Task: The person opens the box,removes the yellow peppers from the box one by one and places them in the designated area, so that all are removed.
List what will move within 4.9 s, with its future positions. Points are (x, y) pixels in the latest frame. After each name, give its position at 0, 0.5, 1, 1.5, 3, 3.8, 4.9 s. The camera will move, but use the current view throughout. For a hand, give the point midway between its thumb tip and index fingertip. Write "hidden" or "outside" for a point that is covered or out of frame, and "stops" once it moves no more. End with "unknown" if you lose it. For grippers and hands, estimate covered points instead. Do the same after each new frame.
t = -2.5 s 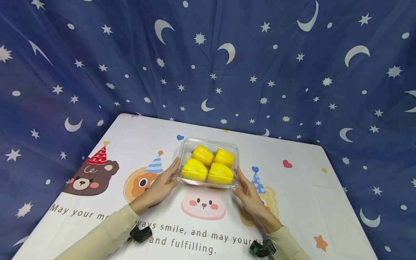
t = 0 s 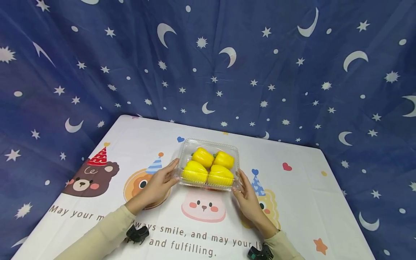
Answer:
clear plastic clamshell box: (209, 164) (209, 164) (208, 163) (209, 163) (210, 159) (211, 154) (210, 149)
left hand: (179, 168) (179, 167) (178, 163) (178, 157) (180, 142) (181, 131) (184, 120)

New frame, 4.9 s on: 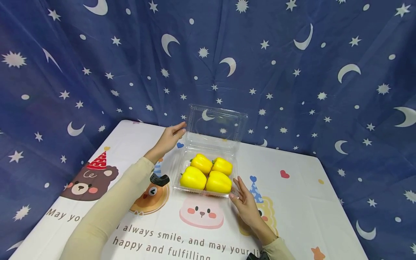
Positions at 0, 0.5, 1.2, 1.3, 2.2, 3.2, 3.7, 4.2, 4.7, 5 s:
left hand: (184, 126) (186, 125) (187, 124) (187, 125) (187, 133) (185, 152) (183, 164) (182, 170) stops

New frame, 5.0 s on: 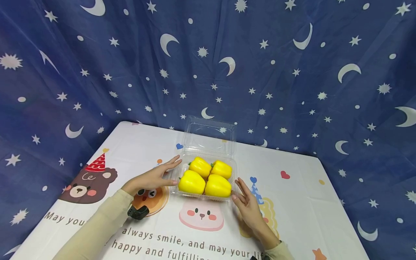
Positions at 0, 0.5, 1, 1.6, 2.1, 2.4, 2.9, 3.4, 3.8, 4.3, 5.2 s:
yellow bell pepper: (218, 186) (218, 186) (218, 186) (218, 186) (218, 186) (218, 186) (218, 186) (220, 183) (223, 181) (230, 177) (247, 170)
right hand: (234, 186) (239, 177) (230, 178) (219, 183) (217, 185) (217, 185) (217, 184) (220, 180) (223, 178) (230, 175) (248, 168)

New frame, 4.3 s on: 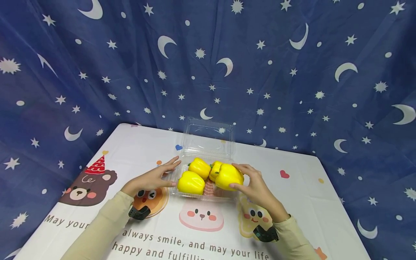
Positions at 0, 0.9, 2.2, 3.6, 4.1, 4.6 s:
yellow bell pepper: (229, 177) (246, 170) (258, 171) (252, 173) stops
right hand: (229, 175) (247, 168) (258, 167) (255, 169) (254, 170) (259, 167)

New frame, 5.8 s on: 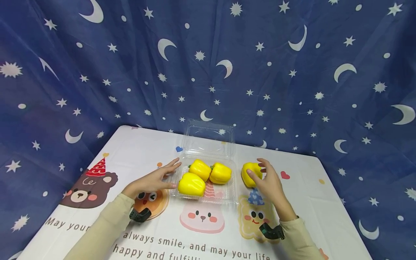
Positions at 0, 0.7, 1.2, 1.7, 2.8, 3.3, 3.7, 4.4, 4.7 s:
yellow bell pepper: (192, 184) (192, 184) (192, 184) (192, 184) (191, 184) (192, 183) (194, 181) (205, 175) (213, 172)
right hand: (252, 165) (229, 174) (212, 181) (197, 183) (193, 182) (192, 181) (195, 179) (208, 173) (215, 171)

